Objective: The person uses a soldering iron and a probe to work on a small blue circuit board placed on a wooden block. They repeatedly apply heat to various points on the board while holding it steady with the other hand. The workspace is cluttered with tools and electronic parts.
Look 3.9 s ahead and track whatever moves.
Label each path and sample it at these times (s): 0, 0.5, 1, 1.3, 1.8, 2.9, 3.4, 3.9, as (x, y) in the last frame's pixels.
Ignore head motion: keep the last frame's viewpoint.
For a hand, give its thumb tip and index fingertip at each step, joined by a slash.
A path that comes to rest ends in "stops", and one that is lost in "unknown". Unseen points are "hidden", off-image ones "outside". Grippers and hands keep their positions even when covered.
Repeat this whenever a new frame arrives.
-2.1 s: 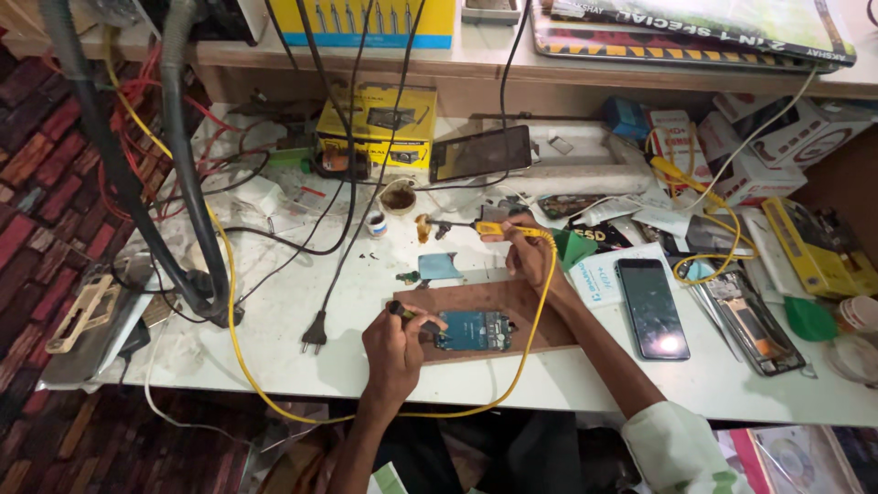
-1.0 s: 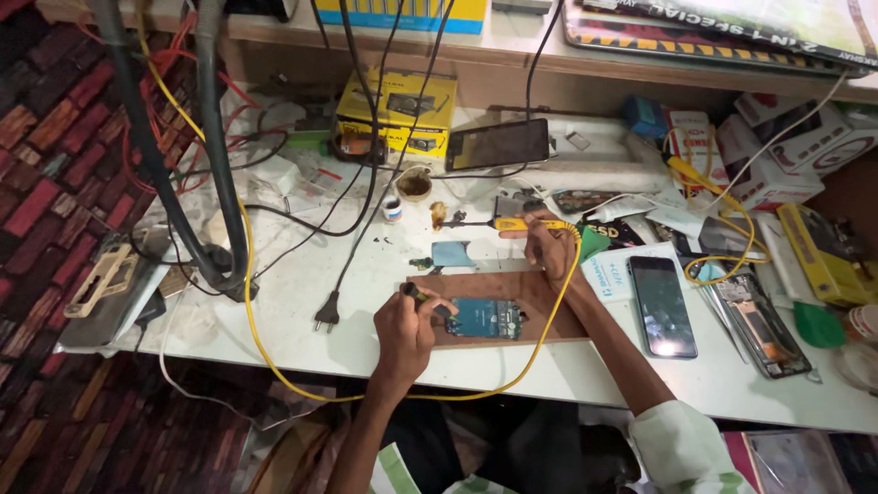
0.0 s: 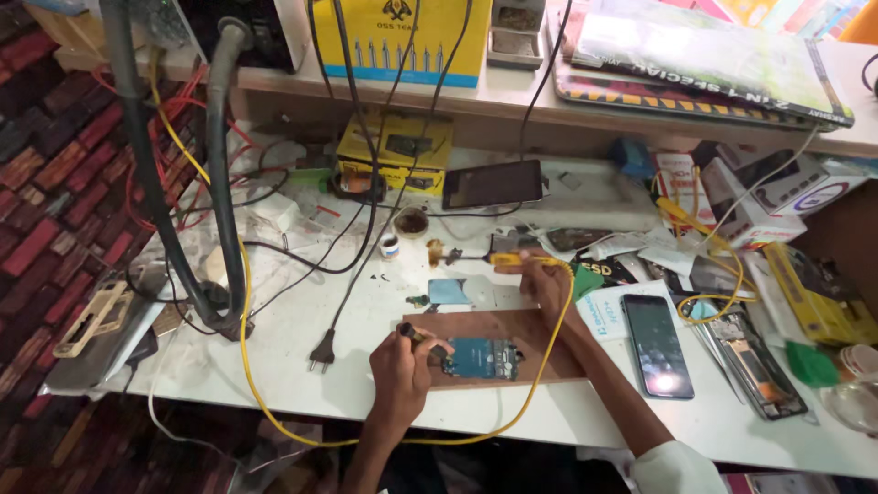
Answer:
yellow soldering iron: (505, 259) (664, 408) (628, 399) (624, 405) (623, 408) (599, 448) (618, 432) (617, 418)
right hand: (529, 253)/(517, 257) (722, 415)/(683, 414) (675, 391)/(639, 397) (668, 398)/(641, 404) (674, 405)/(636, 407) (651, 452)/(614, 451) (670, 435)/(639, 437) (672, 418)/(635, 423)

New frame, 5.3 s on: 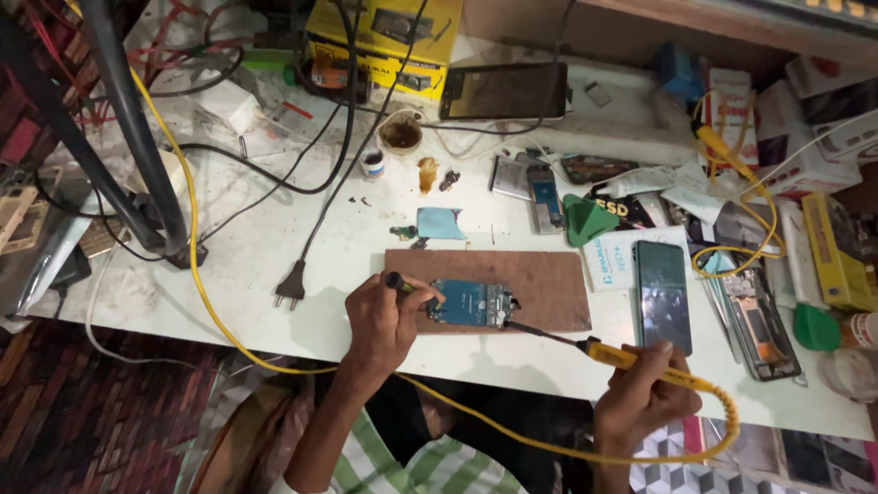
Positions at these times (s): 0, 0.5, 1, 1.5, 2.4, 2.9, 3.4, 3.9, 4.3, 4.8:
yellow soldering iron: (609, 355) (612, 355) (610, 358) (607, 354) (593, 369) (605, 358) (608, 360) (615, 367) (605, 354) (640, 366)
right hand: (661, 346)/(622, 360) (650, 350)/(630, 370) (643, 353)/(629, 366) (633, 353)/(623, 364) (634, 370)/(622, 385) (647, 354)/(628, 370) (647, 352)/(625, 371) (657, 363)/(639, 380) (642, 344)/(631, 371) (683, 377)/(659, 382)

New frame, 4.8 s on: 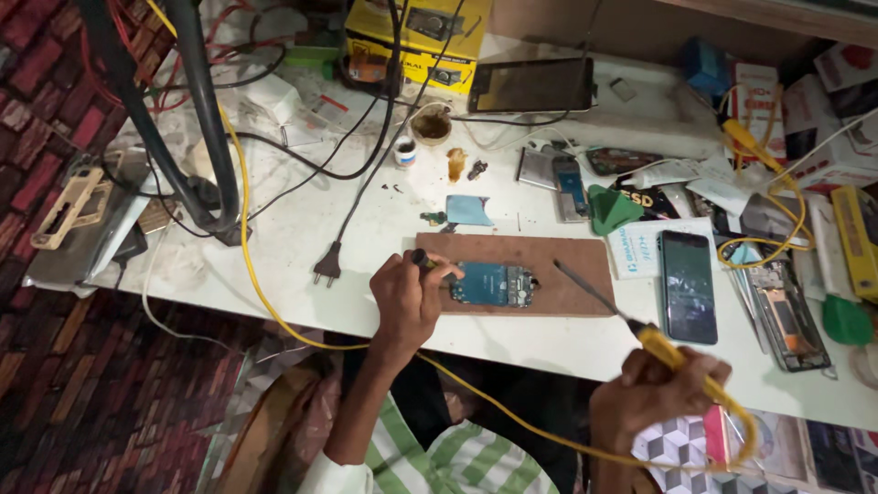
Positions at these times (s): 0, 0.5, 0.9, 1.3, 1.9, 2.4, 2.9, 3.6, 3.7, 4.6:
yellow soldering iron: (658, 346) (546, 172) (526, 165) (529, 176) (529, 167) (537, 170) (531, 169) (657, 269) (673, 338) (638, 340)
left hand: (438, 262)/(447, 269) (436, 257)/(441, 255) stops
right hand: (701, 355)/(678, 362) (555, 181)/(545, 162) (535, 173)/(527, 152) (552, 172)/(533, 169) (549, 167)/(533, 158) (560, 166)/(537, 164) (556, 165)/(533, 162) (704, 302)/(665, 264) (722, 349)/(680, 329) (695, 349)/(657, 343)

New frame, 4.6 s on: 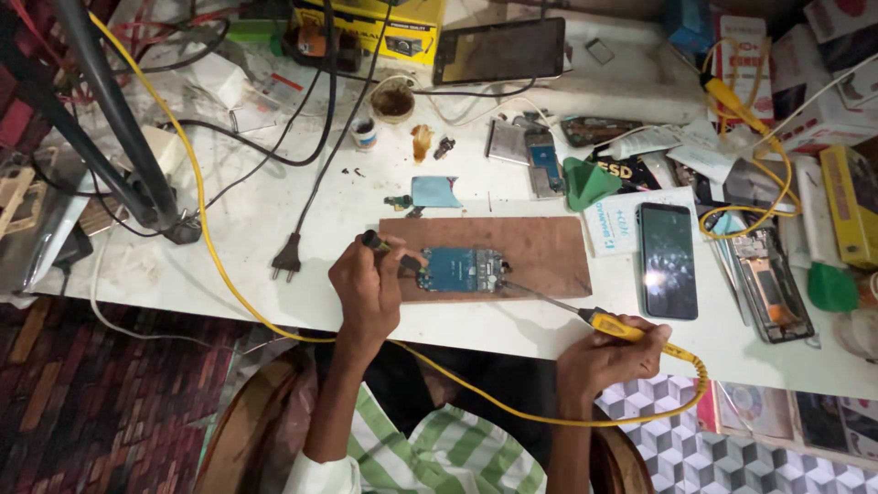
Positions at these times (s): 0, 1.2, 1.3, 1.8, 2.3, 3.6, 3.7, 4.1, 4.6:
yellow soldering iron: (613, 325) (605, 327) (609, 329) (617, 332) (607, 332) (616, 326) (621, 319) (608, 296) (589, 298)
right hand: (671, 335)/(633, 328) (659, 336)/(621, 332) (660, 337)/(618, 330) (678, 352)/(638, 336) (659, 346)/(616, 342) (669, 344)/(629, 325) (674, 338)/(633, 322) (675, 304)/(620, 304) (654, 297)/(598, 299)

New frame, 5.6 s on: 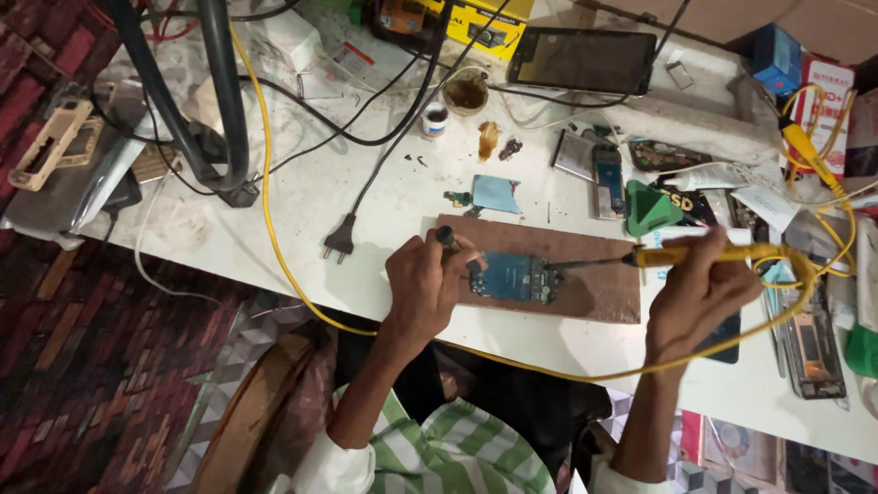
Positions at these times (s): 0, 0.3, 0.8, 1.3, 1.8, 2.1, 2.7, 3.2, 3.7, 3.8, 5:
yellow soldering iron: (660, 257) (650, 221) (655, 246) (653, 294) (685, 328) (657, 378) (648, 359) (646, 360) (655, 349) (649, 347) (590, 359)
right hand: (722, 230)/(673, 252) (672, 197)/(654, 217) (660, 231)/(671, 243) (664, 281)/(665, 292) (716, 345)/(699, 333) (704, 391)/(677, 383) (693, 364)/(672, 364) (689, 364)/(670, 365) (699, 361)/(674, 354) (696, 361)/(672, 353) (613, 372)/(612, 377)

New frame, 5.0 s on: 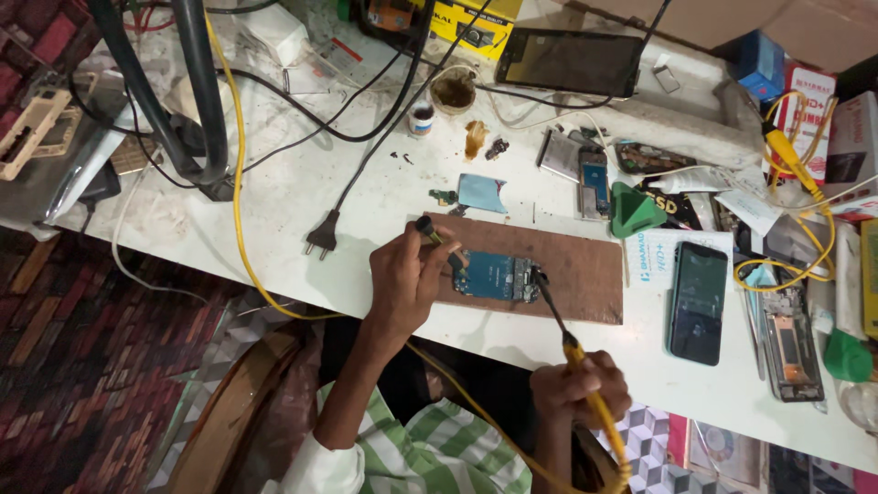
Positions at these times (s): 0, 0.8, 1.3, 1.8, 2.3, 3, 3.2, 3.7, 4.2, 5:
yellow soldering iron: (576, 357) (675, 350) (646, 341) (631, 345) (626, 329) (629, 218) (583, 170) (557, 159) (551, 170) (560, 173)
black and yellow probe screwdriver: (436, 239) (444, 242) (433, 257) (434, 256) (432, 248) stops
right hand: (598, 370)/(598, 375) (729, 373)/(694, 356) (670, 333)/(692, 327) (681, 360)/(663, 353) (674, 341)/(647, 339) (642, 230)/(638, 209) (588, 181)/(582, 161) (563, 168)/(559, 145) (566, 179)/(553, 166) (583, 174)/(565, 174)

